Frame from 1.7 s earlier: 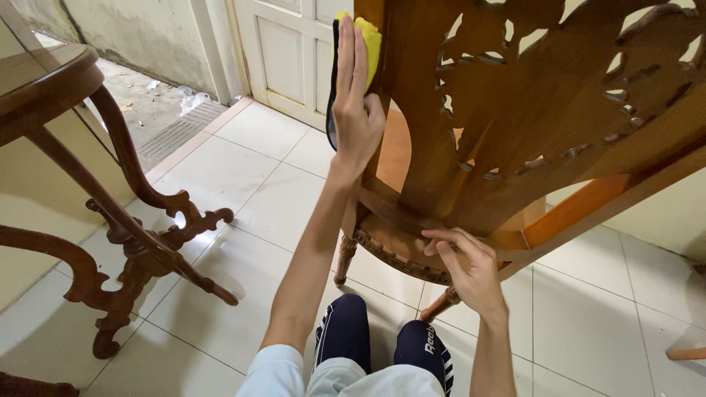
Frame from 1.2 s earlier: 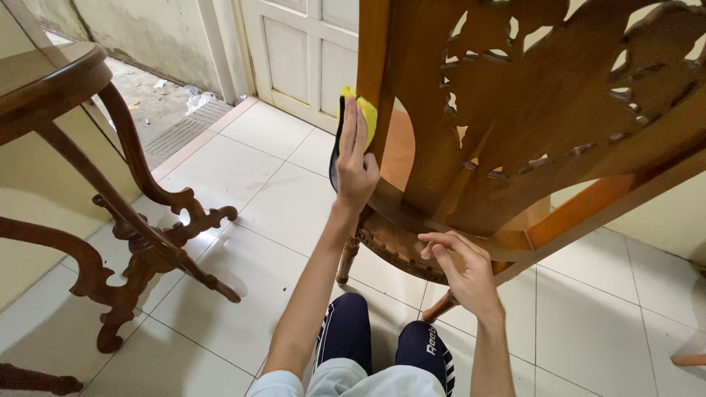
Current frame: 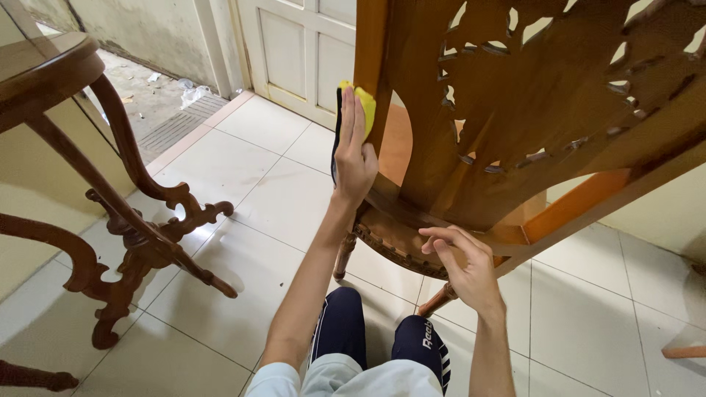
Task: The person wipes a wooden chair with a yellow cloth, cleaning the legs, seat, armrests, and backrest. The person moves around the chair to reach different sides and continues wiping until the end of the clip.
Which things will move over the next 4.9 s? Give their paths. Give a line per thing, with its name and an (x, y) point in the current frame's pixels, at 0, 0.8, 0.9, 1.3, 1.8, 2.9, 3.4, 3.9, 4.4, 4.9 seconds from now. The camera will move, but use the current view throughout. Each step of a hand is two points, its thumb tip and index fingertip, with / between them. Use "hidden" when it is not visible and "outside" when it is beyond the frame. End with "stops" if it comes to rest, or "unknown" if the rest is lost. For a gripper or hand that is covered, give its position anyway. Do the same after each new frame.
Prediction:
yellow and grey cloth: (353, 121) (352, 134) (351, 122) (347, 127) (351, 98) (347, 111) (354, 157) (354, 144) (355, 182) (340, 117)
left hand: (355, 144)/(356, 95) (352, 155)/(353, 109) (350, 144)/(352, 95) (350, 152)/(350, 103) (351, 126)/(350, 70) (357, 138)/(351, 85) (369, 174)/(345, 134) (363, 164)/(359, 119) (368, 197)/(358, 161) (356, 126)/(373, 90)
right hand: (434, 242)/(423, 233) (432, 244)/(422, 236) (433, 244)/(421, 236) (428, 246)/(417, 239) (428, 246)/(418, 237) (430, 250)/(417, 243) (423, 252)/(411, 244) (417, 255)/(406, 248) (414, 253)/(403, 246) (427, 255)/(416, 248)

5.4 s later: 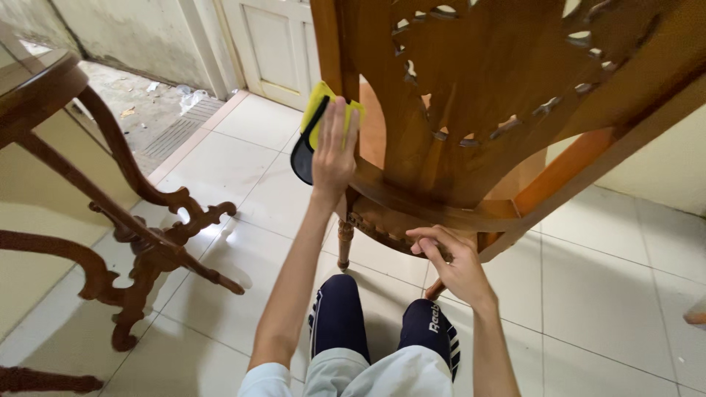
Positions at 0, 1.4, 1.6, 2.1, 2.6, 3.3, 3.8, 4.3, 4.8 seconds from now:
yellow and grey cloth: (320, 129) (323, 134) (324, 158) (321, 114) (336, 170) (463, 239) (531, 196) (566, 160) (565, 168)
left hand: (341, 133)/(355, 107) (342, 138)/(361, 118) (342, 163)/(360, 146) (336, 120)/(362, 92) (340, 178)/(353, 149) (449, 243)/(454, 196) (516, 227)/(524, 183) (555, 186)/(576, 135) (561, 188)/(584, 146)
right hand: (424, 241)/(413, 234) (424, 244)/(412, 235) (422, 241)/(411, 230) (420, 239)/(409, 229) (423, 244)/(412, 235) (487, 229)/(497, 209) (552, 228)/(562, 211) (614, 257)/(611, 244) (592, 260)/(582, 249)

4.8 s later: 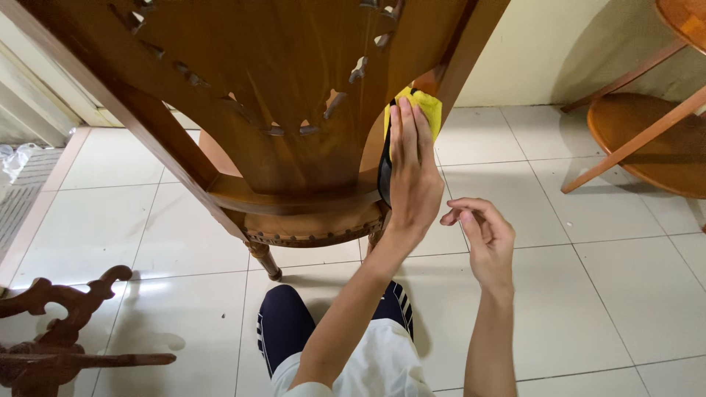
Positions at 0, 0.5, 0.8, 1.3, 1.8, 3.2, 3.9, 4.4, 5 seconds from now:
yellow and grey cloth: (410, 132) (396, 144) (386, 165) (391, 125) (389, 162) (373, 214) (382, 262) (392, 239) (471, 131)
left hand: (416, 152)/(417, 106) (403, 166)/(397, 123) (398, 175)/(388, 141) (400, 145)/(393, 99) (401, 169)/(393, 141) (387, 223)/(389, 196) (360, 259)/(358, 223) (329, 249)/(328, 225) (310, 184)/(309, 156)
right hand: (464, 212)/(453, 204) (456, 215)/(444, 210) (442, 220)/(431, 217) (468, 231)/(456, 227) (458, 229)/(445, 227) (442, 248)/(431, 244) (406, 241)/(399, 219) (426, 223)/(416, 204) (499, 122)/(517, 90)

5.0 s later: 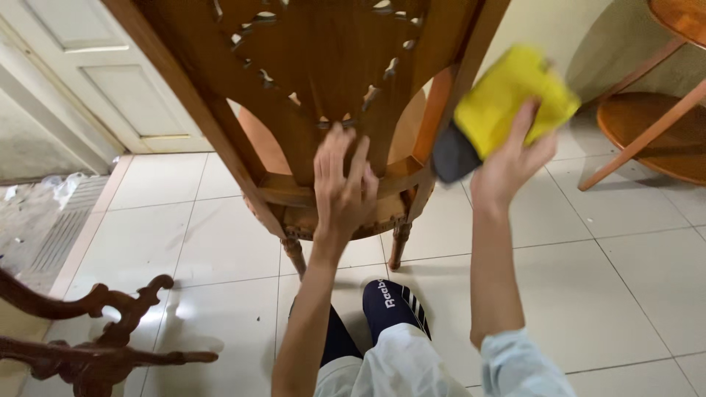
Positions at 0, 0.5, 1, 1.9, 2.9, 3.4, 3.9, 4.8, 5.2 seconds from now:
yellow and grey cloth: (503, 112) (486, 52) outside outside (450, 29) (449, 14) outside (465, 19) (436, 46)
left hand: (361, 166)/(363, 139) (333, 98)/(315, 59) unknown

